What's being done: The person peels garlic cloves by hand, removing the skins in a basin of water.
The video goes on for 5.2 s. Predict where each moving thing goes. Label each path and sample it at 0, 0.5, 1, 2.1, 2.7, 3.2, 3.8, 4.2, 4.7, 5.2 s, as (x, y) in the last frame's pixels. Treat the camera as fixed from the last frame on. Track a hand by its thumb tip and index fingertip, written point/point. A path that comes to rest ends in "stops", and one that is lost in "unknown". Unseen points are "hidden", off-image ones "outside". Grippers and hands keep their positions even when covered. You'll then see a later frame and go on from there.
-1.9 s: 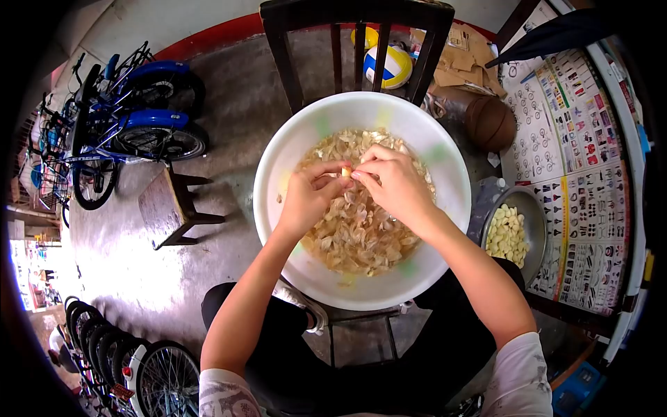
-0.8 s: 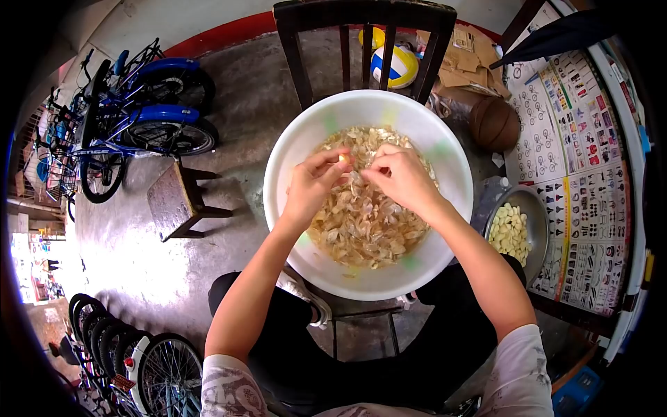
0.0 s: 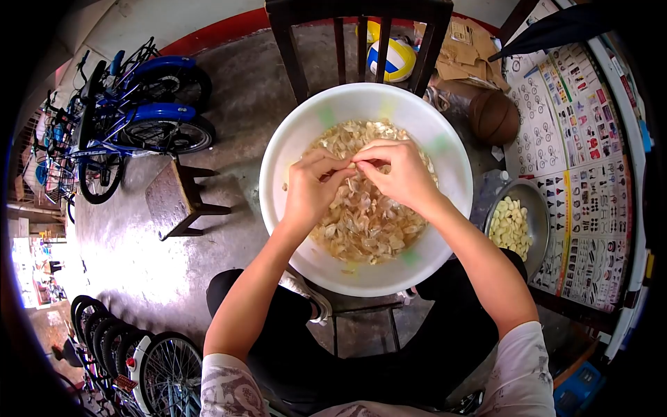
small pale garlic clove: (352, 164) (356, 168) (354, 160) (353, 163) (359, 164) (356, 175) (347, 159) (333, 160) hidden hidden
left hand: (351, 173)/(348, 163) (350, 175)/(350, 167) (352, 165)/(354, 156) (353, 172)/(354, 162) (355, 166)/(357, 157) (355, 183)/(355, 167) (338, 157)/(345, 149) (337, 160)/(342, 161) (340, 199)/(340, 198) (348, 177)/(354, 166)
right hand: (361, 163)/(355, 158) (365, 171)/(360, 164) (365, 164)/(363, 157) (368, 170)/(372, 167) (366, 173)/(361, 158) (365, 180)/(369, 175) (359, 177)/(363, 173) (369, 197)/(366, 193) (377, 187)/(381, 181) (355, 174)/(345, 178)

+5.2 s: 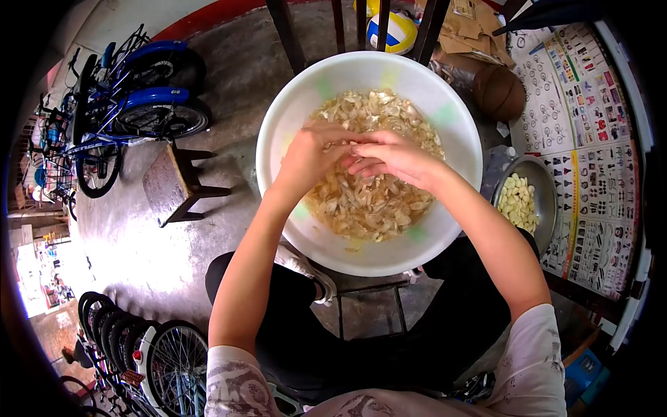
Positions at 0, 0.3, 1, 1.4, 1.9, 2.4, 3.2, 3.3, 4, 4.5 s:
small pale garlic clove: hidden hidden (419, 157) (508, 154) hidden hidden hidden hidden hidden hidden
left hand: (350, 149)/(356, 137) (333, 154)/(336, 140) (342, 189)/(346, 168) (356, 180)/(360, 155) (337, 162)/(337, 126) (316, 156)/(315, 146) (343, 141)/(337, 126) (344, 144)/(338, 127) (352, 158)/(347, 136) (343, 141)/(351, 131)
right hand: (357, 145)/(346, 150) (375, 167)/(378, 167) (410, 161)/(411, 165) (498, 163)/(496, 162) (456, 156)/(464, 160) (349, 171)/(352, 167) (351, 146)/(348, 141) (353, 146)/(351, 142) (360, 151)/(358, 144) (365, 138)/(360, 134)

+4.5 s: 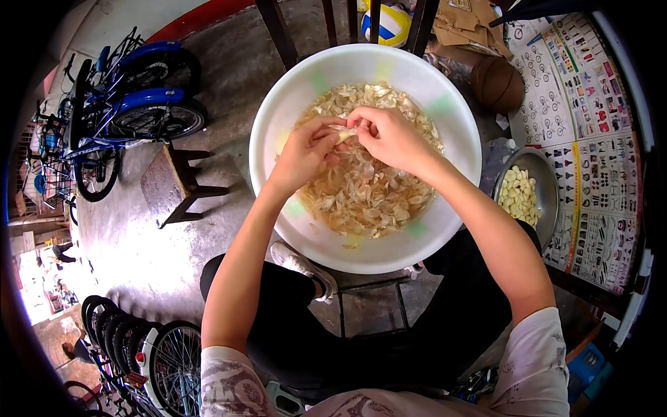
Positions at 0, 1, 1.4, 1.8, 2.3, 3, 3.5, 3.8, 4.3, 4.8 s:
slender pale garlic clove: (346, 134) (348, 130) (342, 131) (340, 129) (332, 120) (339, 121) (335, 130) (334, 127) stops
left hand: (337, 136)/(345, 125) (338, 135)/(338, 125) (343, 139)/(341, 122) (342, 139)/(340, 119) (328, 126)/(328, 117) (333, 126)/(332, 120) stops
right hand: (359, 132)/(355, 129) (351, 139)/(353, 132) (349, 133)/(349, 138) (349, 132)/(347, 136) (349, 125)/(353, 128) (349, 125)/(349, 114) (347, 132)/(342, 128) (348, 129)/(345, 125) (342, 130)/(349, 126) (344, 129)/(349, 128)

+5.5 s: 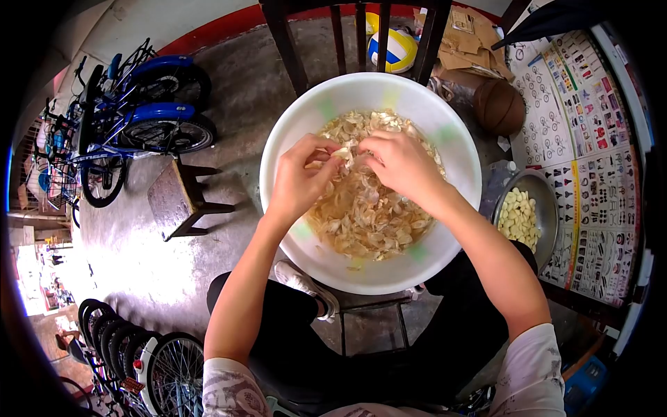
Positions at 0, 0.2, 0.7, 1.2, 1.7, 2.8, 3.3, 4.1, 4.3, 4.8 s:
slender pale garlic clove: (340, 153) (339, 151) (344, 154) (347, 162) (316, 140) hidden hidden hidden hidden hidden
small garlic clove: hidden hidden hidden hidden hidden hidden (368, 171) (348, 164) (350, 159) (356, 165)
left hand: (335, 161)/(336, 150) (336, 159)/(336, 146) (343, 162)/(341, 152) (338, 160)/(337, 160) (311, 139)/(313, 126) (338, 185)/(333, 177) (331, 170)/(340, 174) (347, 158)/(344, 158) (344, 156)/(344, 157) (349, 163)/(347, 157)
right hand: (358, 159)/(363, 152) (356, 162)/(362, 156) (358, 152)/(359, 147) (358, 158)/(364, 156) (390, 211)/(391, 210) (390, 196)/(394, 191) (368, 174)/(354, 168) (354, 168)/(351, 156) (357, 163)/(353, 155) (361, 163)/(360, 153)

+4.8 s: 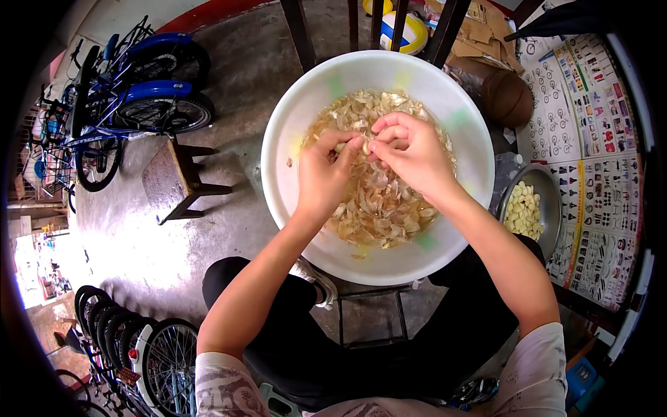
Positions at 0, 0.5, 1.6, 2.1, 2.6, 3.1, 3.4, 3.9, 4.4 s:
right hand: (373, 144)/(372, 134) (376, 140)/(377, 128) (369, 146)/(372, 142) (368, 144)/(366, 151) (371, 139)/(364, 144) (370, 146)/(367, 153) (370, 153)/(370, 161) (379, 158)/(374, 159) (367, 165)/(370, 171)

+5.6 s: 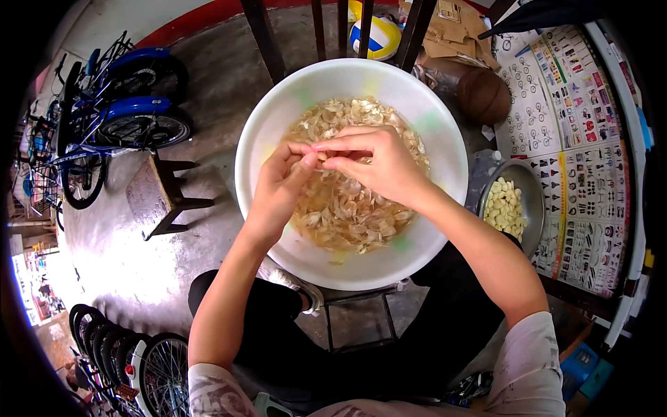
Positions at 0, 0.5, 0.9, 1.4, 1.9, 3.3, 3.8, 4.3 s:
right hand: (328, 164)/(319, 147) (328, 160)/(323, 154) (334, 161)/(328, 155) (329, 163)/(323, 160) (330, 161)/(323, 156) (321, 172)/(315, 144) (320, 167)/(323, 160) (331, 155)/(327, 155)

